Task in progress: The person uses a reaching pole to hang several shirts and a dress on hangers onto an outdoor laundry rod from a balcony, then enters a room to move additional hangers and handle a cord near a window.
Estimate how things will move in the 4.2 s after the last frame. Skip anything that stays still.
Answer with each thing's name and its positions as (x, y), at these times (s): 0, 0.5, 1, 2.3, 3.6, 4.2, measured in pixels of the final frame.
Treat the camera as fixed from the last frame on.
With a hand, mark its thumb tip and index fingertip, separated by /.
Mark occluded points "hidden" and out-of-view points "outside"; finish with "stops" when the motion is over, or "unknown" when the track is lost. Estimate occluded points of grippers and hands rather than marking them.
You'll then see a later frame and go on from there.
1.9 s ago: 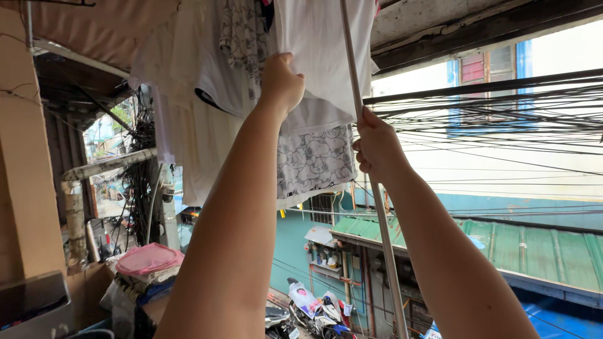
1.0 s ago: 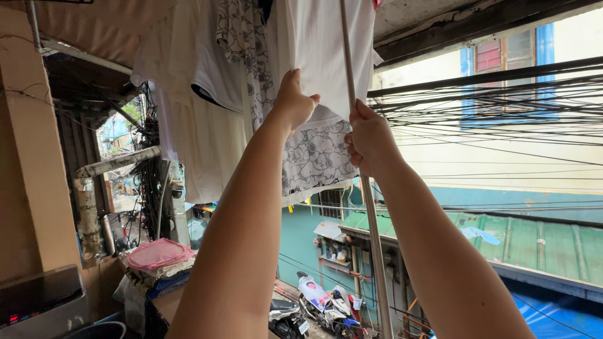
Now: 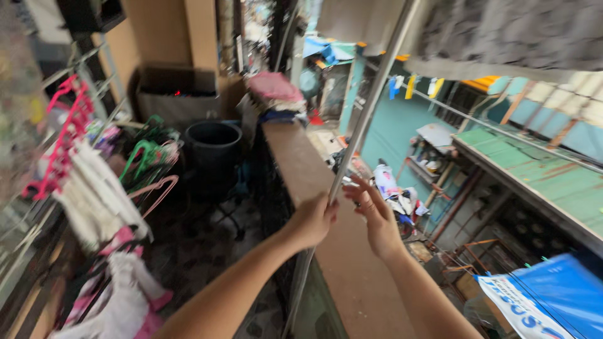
long metal reaching pole with forked tip: (334, 193) (250, 207) (172, 215) (233, 244) (243, 248) (267, 240)
white dress with wide pink hem on a black hanger: (113, 301) (113, 301) (104, 289) (166, 274) (228, 205) (252, 151)
left hand: (336, 204)/(331, 207) (238, 282)/(235, 271) (89, 291)/(93, 295) (179, 254)/(184, 263) (222, 240)/(208, 221) (264, 183)/(273, 180)
right hand: (363, 195)/(354, 181) (233, 227)/(243, 241) (155, 248)/(165, 260) (223, 261)/(231, 276) (255, 270)/(241, 283) (253, 324)/outside

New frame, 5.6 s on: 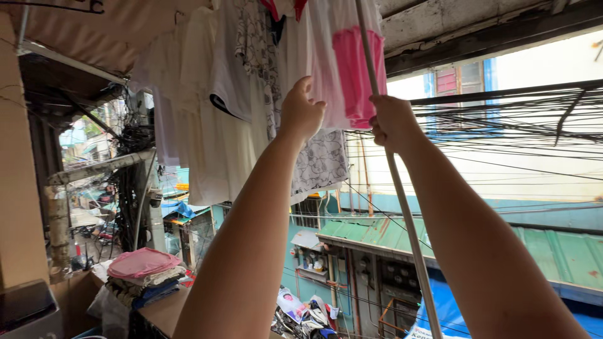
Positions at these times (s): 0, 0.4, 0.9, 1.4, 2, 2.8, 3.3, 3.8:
long metal reaching pole with forked tip: (390, 160) (388, 149) (390, 157) (335, 212) outside outside outside outside
white dress with wide pink hem on a black hanger: (354, 47) (342, 54) (338, 63) (355, 103) stops
left hand: (323, 105)/(308, 77) (320, 110)/(308, 85) (322, 127)/(316, 106) (325, 198)/(320, 184) outside outside outside outside
right hand: (375, 100)/(369, 101) (366, 79)/(362, 85) (370, 97)/(367, 99) (339, 250)/(326, 257) outside outside outside outside

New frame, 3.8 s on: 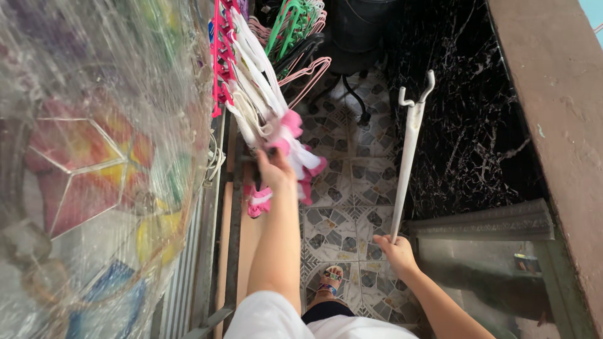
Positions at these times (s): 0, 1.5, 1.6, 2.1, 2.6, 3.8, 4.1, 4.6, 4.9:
long metal reaching pole with forked tip: (404, 179) (454, 221) (463, 218) outside outside hidden hidden hidden hidden
pale dress with pink ruffle trim on a black hanger: (295, 158) (461, 182) (474, 182) outside outside hidden hidden hidden hidden
left hand: (255, 152)/(263, 145) (598, 148)/(573, 139) outside outside unknown
right hand: (377, 237)/(383, 250) (428, 297)/(434, 309) (430, 291)/(437, 304) (564, 302)/(586, 283) outside unknown

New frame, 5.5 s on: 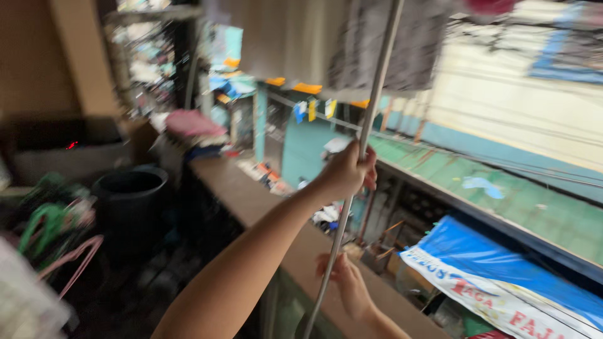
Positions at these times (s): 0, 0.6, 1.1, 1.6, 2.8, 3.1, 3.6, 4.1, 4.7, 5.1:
long metal reaching pole with forked tip: (358, 165) (227, 236) (150, 220) (143, 171) (117, 122) (100, 105) (92, 105) (70, 110) (27, 131) outside
left hand: (372, 160)/(371, 160) (216, 301)/(214, 304) (138, 289)/(138, 289) (134, 223)/(133, 220) (112, 135)/(120, 143) (101, 104)/(109, 111) (91, 137)/(82, 134) (69, 155)/(63, 155) (58, 166)/(52, 167) (46, 176)/(39, 177)
right hand: (345, 255)/(326, 256) (201, 253)/(206, 262) (116, 234)/(121, 241) (137, 181)/(137, 189) unknown

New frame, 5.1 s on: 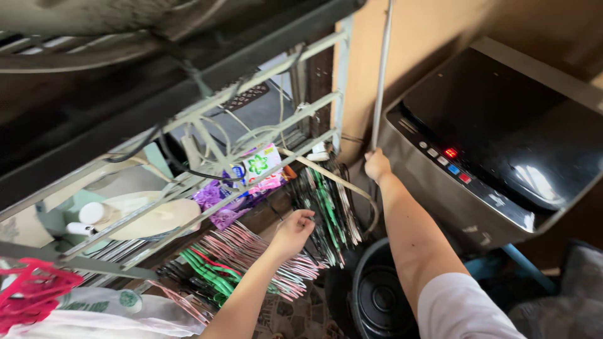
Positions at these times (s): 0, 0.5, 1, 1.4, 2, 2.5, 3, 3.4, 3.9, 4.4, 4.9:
long metal reaching pole with forked tip: (379, 104) (346, 113) hidden hidden hidden hidden hidden hidden hidden hidden hidden
left hand: (312, 224)/(311, 214) (298, 231)/(297, 221) (278, 261)/(280, 247) outside outside outside unknown
right hand: (368, 153)/(373, 151) (345, 143)/(350, 138) (306, 173)/(305, 167) outside outside outside unknown

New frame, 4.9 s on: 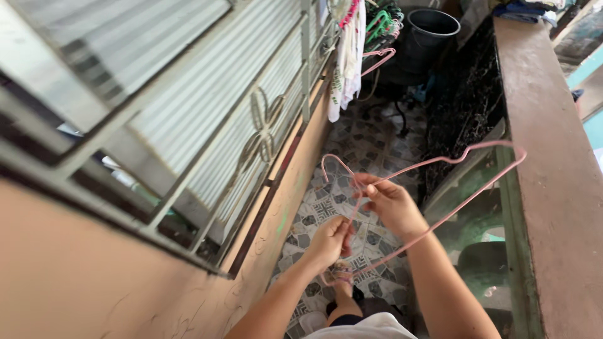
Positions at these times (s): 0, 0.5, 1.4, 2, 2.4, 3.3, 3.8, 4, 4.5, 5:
thin pink hanger: (400, 212) (394, 139) (409, 52) (414, 26) (380, 36) (369, 50) (380, 47) (380, 47) hidden hidden
left hand: (346, 224)/(350, 233) (364, 133)/(365, 138) (402, 56)/(391, 51) (358, 65)/(355, 58) (354, 82)/(350, 84) (377, 61)/(372, 58) (370, 76)/(361, 71) (355, 102)/(346, 100) (353, 185)/(345, 190) (293, 271)/(284, 280)
right hand: (376, 184)/(367, 179) (467, 104)/(456, 109) (439, 42)/(451, 31) (452, 9)/(447, 3) (409, 16)/(402, 12) (397, 44)/(389, 35) (372, 68)/(366, 65) (360, 94)/(352, 92) (343, 176)/(336, 186) (274, 258)/(274, 270)

